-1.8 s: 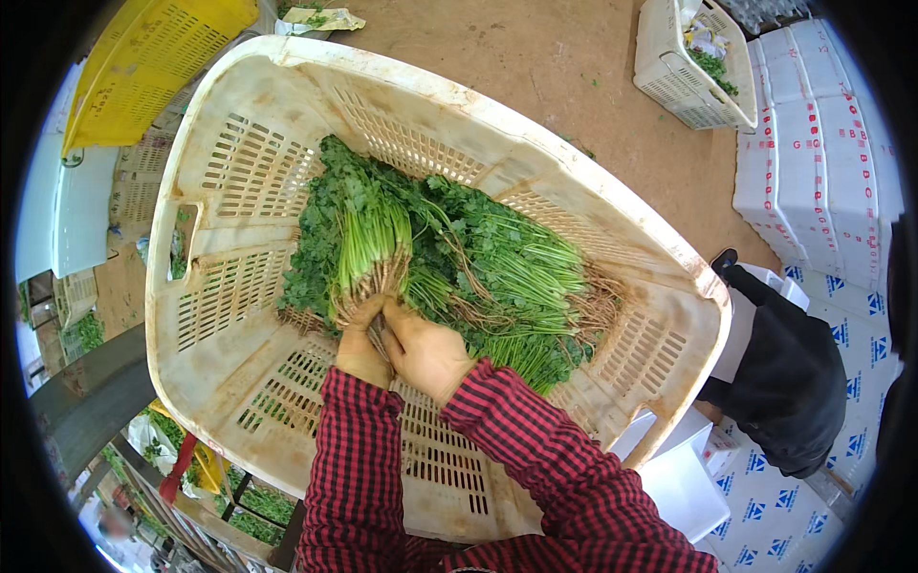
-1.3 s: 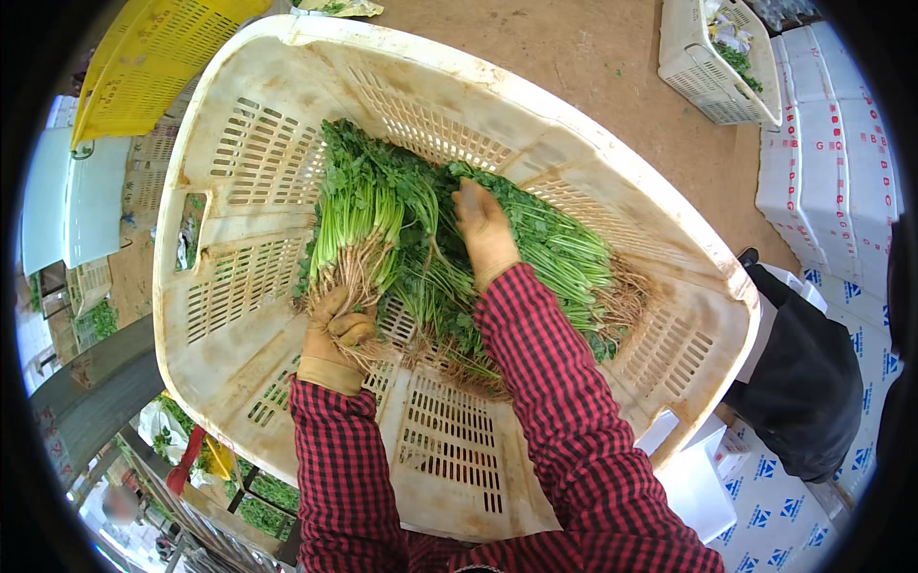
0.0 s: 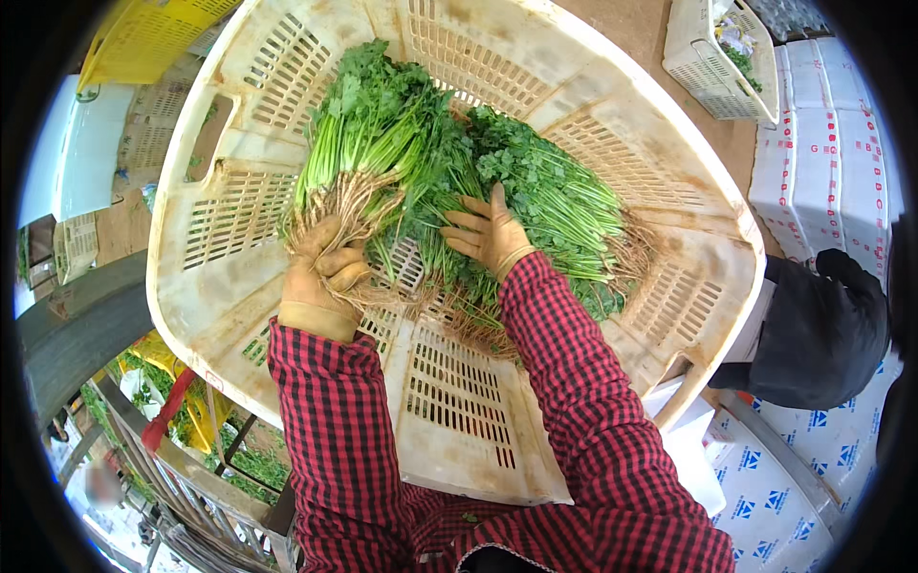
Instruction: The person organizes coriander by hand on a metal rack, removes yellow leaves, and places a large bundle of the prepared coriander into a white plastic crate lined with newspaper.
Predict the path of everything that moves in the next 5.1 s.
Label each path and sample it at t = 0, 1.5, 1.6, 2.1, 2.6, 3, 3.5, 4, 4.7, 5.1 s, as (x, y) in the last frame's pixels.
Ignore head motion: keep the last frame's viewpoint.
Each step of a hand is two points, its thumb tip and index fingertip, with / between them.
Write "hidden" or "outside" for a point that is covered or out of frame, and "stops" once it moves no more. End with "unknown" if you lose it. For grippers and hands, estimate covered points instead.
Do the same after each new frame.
large bunch of coriander with roots: (366, 150) (191, 497) (185, 480) (200, 477) (202, 470) (196, 471) (198, 467) (199, 461) (205, 495) (203, 502)
left hand: (328, 222)/(335, 215) (269, 526)/(236, 513) (269, 504)/(242, 493) (252, 512)/(239, 492) (269, 512)/(260, 486) (274, 515)/(264, 499) (281, 507)/(262, 491) (286, 505)/(275, 490) (271, 534)/(266, 514) (260, 537)/(250, 514)
right hand: (499, 179)/(460, 199) (251, 498)/(247, 481) (250, 501)/(252, 482) (229, 565)/(209, 546) (244, 557)/(221, 537) (233, 551)/(224, 535) (216, 540)/(205, 523) (219, 552)/(208, 535) outside/(224, 569) (243, 559)/(229, 540)

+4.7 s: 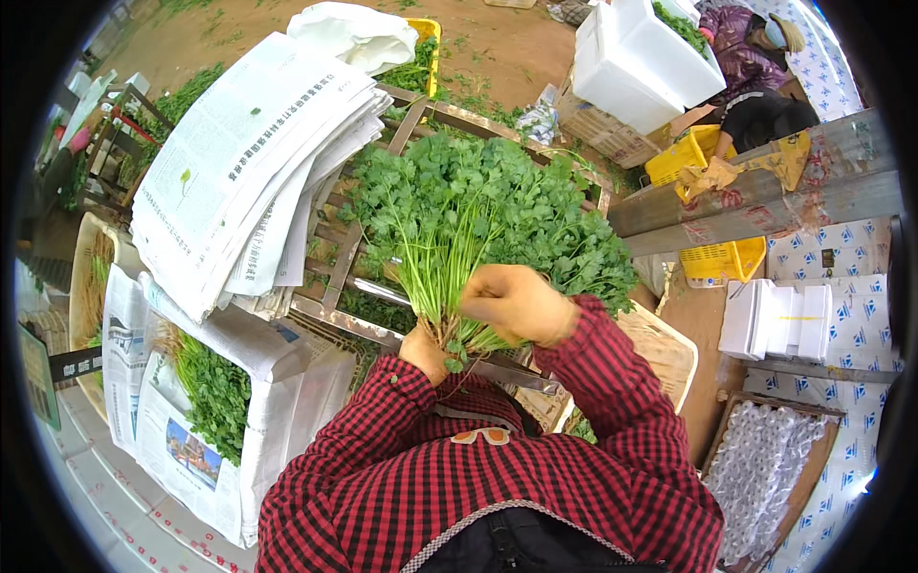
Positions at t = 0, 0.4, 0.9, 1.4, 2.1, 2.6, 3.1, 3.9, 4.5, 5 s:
large bunch of coriander with roots: (466, 241) (470, 243) (472, 243) (473, 250) (484, 256) (487, 256) (486, 250) (504, 250) (513, 266) (505, 268)
left hand: (472, 344)/(449, 317) (451, 321)/(455, 302) (450, 323)/(448, 313) (453, 327)/(446, 317) (439, 320)/(443, 316) (465, 345)/(451, 318) (441, 310)/(460, 301) (529, 261)/(533, 253) (535, 268)/(552, 240) (480, 45)/(475, 39)
right hand: (475, 300)/(477, 300) (454, 311)/(459, 286) (463, 296)/(478, 293) (603, 230)/(587, 207) (478, 374)/(483, 367) (502, 433)/(499, 424) (460, 370)/(428, 337) (425, 342)/(420, 325) (433, 344)/(429, 338) (431, 348)/(428, 338)

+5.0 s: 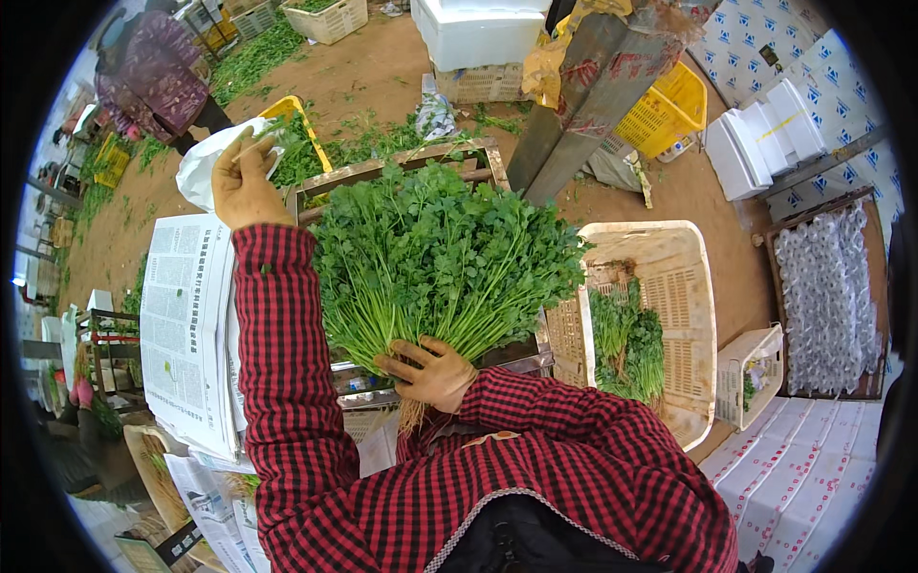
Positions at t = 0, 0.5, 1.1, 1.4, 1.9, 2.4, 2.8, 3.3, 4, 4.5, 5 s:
large bunch of coriander with roots: (435, 284) (430, 276) (417, 282) (403, 270) (407, 230) (430, 196) (435, 171) (460, 371) (550, 316) (433, 323) (528, 297)
small handful of loose coriander sprigs: hidden hidden hidden hidden hidden (454, 379) (469, 392) (288, 292) (294, 190) (300, 251) (288, 300)
left hand: (262, 148)/(259, 143) (446, 301)/(435, 288) (288, 270)/(263, 247) (326, 366)/(314, 343) (362, 382)/(356, 367) (438, 397)/(406, 354) (451, 401)/(466, 378) (318, 325)/(302, 302) (303, 207)/(298, 204) (306, 274)/(294, 256) (422, 366)/(431, 322)
right hand: (415, 388)/(408, 382) (406, 390)/(391, 372) (415, 389)/(406, 382) (419, 346)/(399, 332) (456, 196)/(459, 168) (469, 128)/(471, 108) (503, 103)/(504, 76) (530, 339)/(528, 298) (638, 338)/(653, 311) (475, 257)/(460, 234) (606, 245)/(603, 229)

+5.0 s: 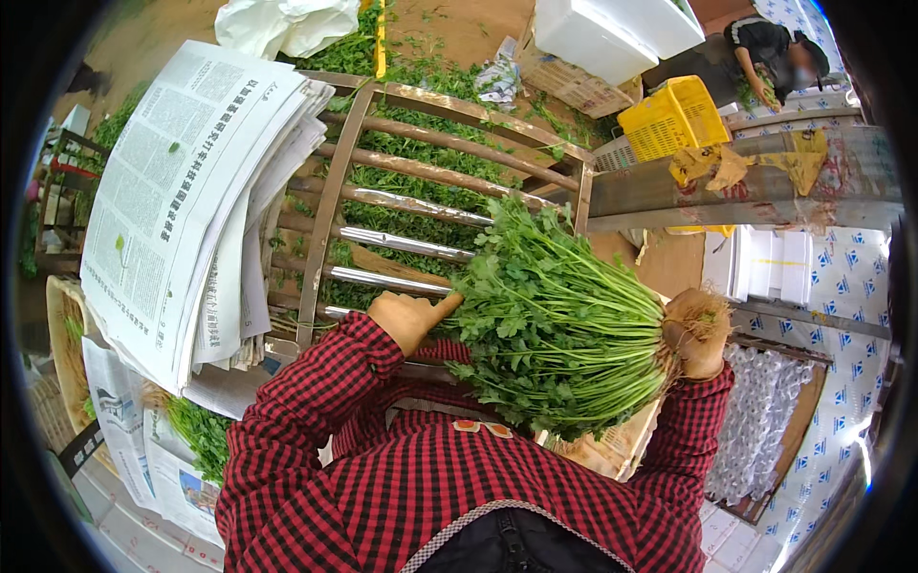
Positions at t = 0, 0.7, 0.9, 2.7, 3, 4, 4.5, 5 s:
large bunch of coriander with roots: (571, 327) (655, 299) (532, 378) (453, 271) (453, 271) (453, 271) (458, 268) (447, 270)
small handful of loose coriander sprigs: (333, 220) (281, 312) (219, 332) (315, 4) hidden hidden hidden hidden
left hand: (424, 340)/(451, 298) (291, 322)/(309, 313) (226, 337)/(249, 321) outside (363, 50)/(347, 3) (317, 219)/(324, 213) (442, 292)/(399, 231) (400, 296)/(359, 225)
right hand: (670, 327)/(676, 315) (747, 355)/(754, 350) (652, 352)/(657, 335) (683, 131)/(652, 110) (681, 132)/(667, 125) (607, 237)/(595, 233) (484, 288)/(523, 230) (518, 262)/(558, 214)

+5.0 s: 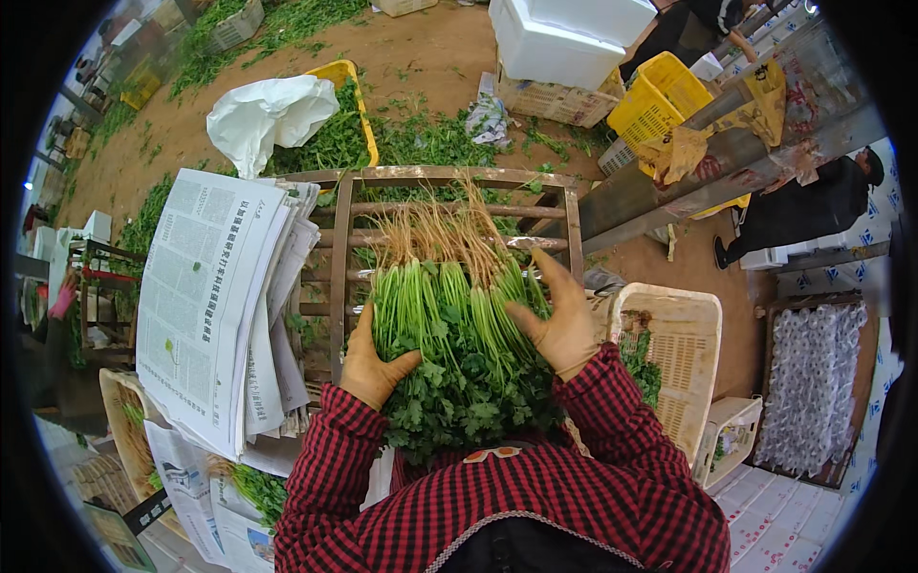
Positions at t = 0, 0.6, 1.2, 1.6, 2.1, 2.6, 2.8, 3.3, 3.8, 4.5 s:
left hand: (415, 357)/(368, 302) (377, 359)/(345, 297) (493, 396)/(515, 344) (480, 382)/(473, 330) (464, 361)/(455, 318) (507, 348)/(502, 308) (483, 341)/(482, 318) (482, 342)/(470, 289) (487, 345)/(465, 285) (463, 355)/(502, 327)
right hand: (509, 307)/(539, 251) (458, 273)/(459, 262) (491, 149)/(508, 117) (506, 284)/(513, 223) (515, 329)/(535, 269) (552, 298)/(562, 266) (542, 302)/(543, 273) (490, 315)/(498, 295) (472, 281)/(480, 277) (493, 372)/(518, 311)

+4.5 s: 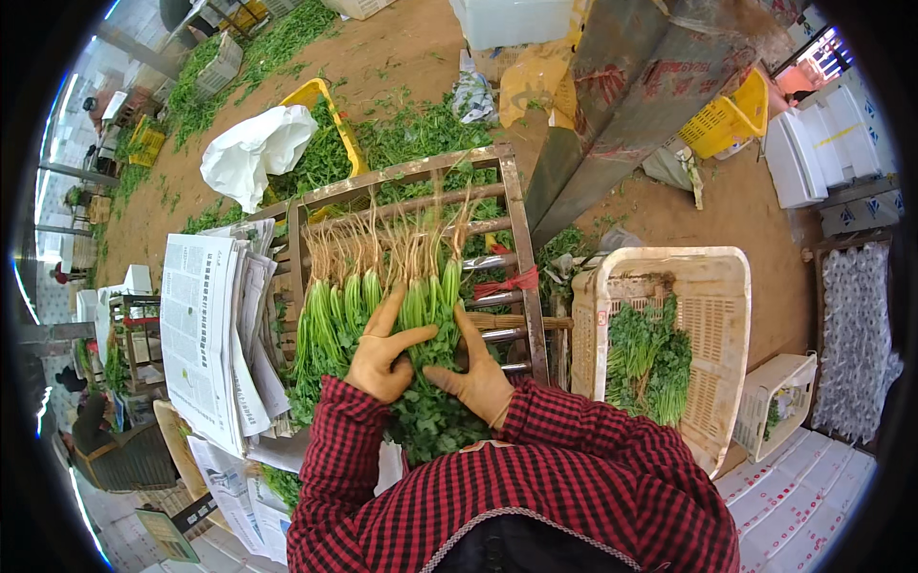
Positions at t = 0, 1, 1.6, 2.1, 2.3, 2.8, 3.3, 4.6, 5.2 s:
left hand: (399, 357)/(432, 327) (424, 348)/(416, 333) (414, 351)/(400, 331) (414, 340)/(389, 301) (416, 343)/(389, 299) (449, 346)/(447, 318) (441, 343)/(438, 324) (462, 346)/(458, 319) (364, 349)/(338, 314)
right hand: (425, 374)/(464, 304) (478, 265)/(479, 242) (483, 263)/(490, 223) (451, 286)/(449, 230) (444, 300)/(433, 252) (454, 287)/(454, 263) (498, 223)/(492, 230) (438, 223)/(435, 210) (413, 300)/(399, 260)

